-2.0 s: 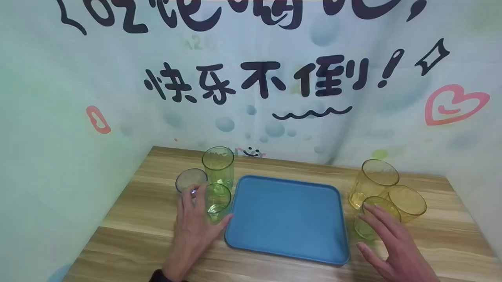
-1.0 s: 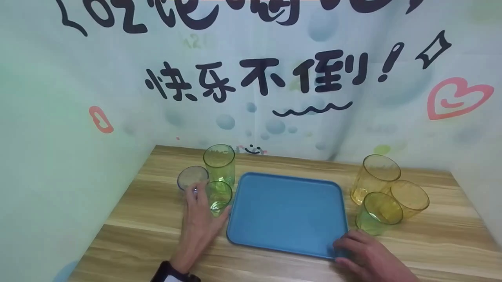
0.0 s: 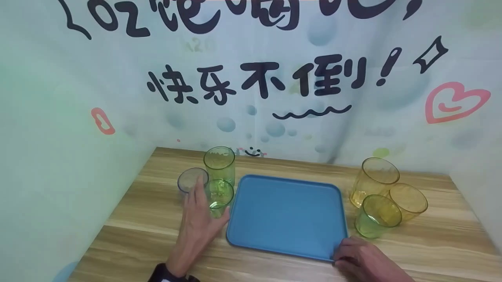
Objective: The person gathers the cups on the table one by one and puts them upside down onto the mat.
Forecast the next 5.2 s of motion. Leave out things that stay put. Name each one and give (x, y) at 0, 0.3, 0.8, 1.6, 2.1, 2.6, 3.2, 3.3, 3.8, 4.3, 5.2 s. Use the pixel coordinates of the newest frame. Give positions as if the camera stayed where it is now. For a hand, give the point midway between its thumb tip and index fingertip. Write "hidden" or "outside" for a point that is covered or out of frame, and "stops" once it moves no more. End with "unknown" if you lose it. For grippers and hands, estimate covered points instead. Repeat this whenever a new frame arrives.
green transparent cup: (220, 198) (221, 197) (223, 192) (232, 189) (237, 186) (234, 187) (232, 189) (232, 189) (236, 187) (244, 186) (252, 189)
left hand: (214, 187) (213, 186) (218, 181) (228, 179) (231, 179) (227, 180) (224, 181) (225, 181) (226, 181) (229, 179) (234, 183)

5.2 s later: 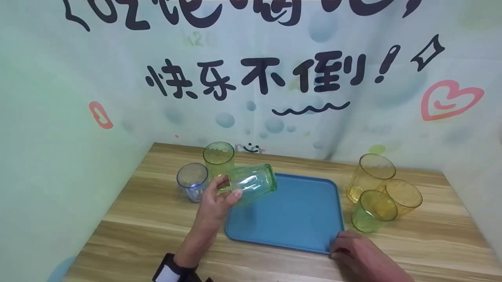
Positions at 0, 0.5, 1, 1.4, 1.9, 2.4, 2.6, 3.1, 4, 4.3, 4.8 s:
green transparent cup: (252, 183) (254, 185) (260, 186) (266, 186) (272, 184) (279, 185) (283, 185) (287, 187) (291, 191) (290, 193) (291, 197)
left hand: (234, 178) (235, 179) (242, 181) (248, 181) (253, 179) (262, 179) (265, 180) (270, 183) (275, 189) (276, 191) (277, 196)
right hand: (329, 249) (325, 244) (319, 215) (312, 198) (307, 191) (303, 184) (302, 183) (301, 177) (301, 182) stops

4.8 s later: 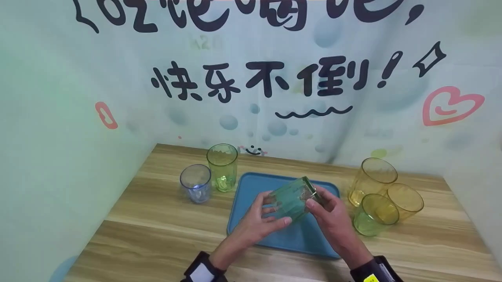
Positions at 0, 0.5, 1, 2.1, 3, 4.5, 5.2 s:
green transparent cup: (294, 199) (299, 199) (305, 199) (309, 201) (312, 198) (316, 193) (319, 193)
left hand: (280, 197) (274, 201) (247, 196) (230, 210) stops
right hand: (304, 188) (311, 187) (314, 188) (319, 190) (317, 186) (322, 182) (323, 181)

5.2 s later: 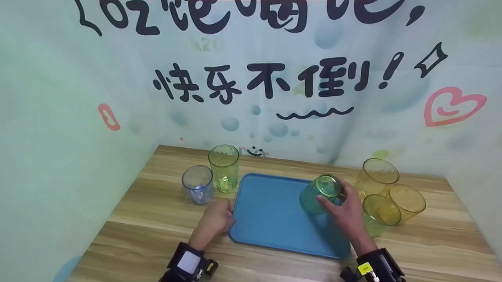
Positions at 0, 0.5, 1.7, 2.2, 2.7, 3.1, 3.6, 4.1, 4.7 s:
right hand: (325, 182) (327, 180) (327, 178) (328, 178) (329, 178) (330, 178) (335, 176) (339, 178) (330, 206)

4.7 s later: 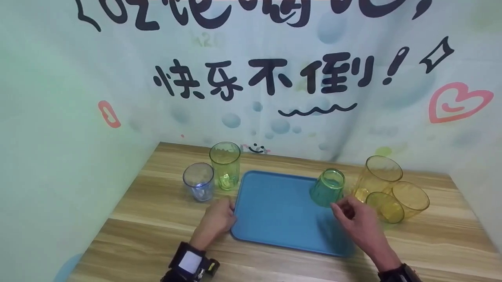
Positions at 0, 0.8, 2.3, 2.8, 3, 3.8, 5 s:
left hand: (231, 210) (232, 209) (233, 210) (228, 200) (221, 192) (199, 169) (197, 171)
right hand: (332, 203) (335, 225) (346, 228) stops

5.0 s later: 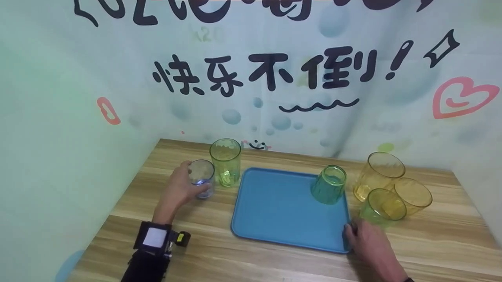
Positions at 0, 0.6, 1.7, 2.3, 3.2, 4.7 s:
small blue transparent cup: (202, 179) (201, 179) (198, 177) (195, 176) (189, 167) (189, 158)
left hand: (198, 167) (198, 168) (195, 167) (192, 166) (186, 159) (188, 151)

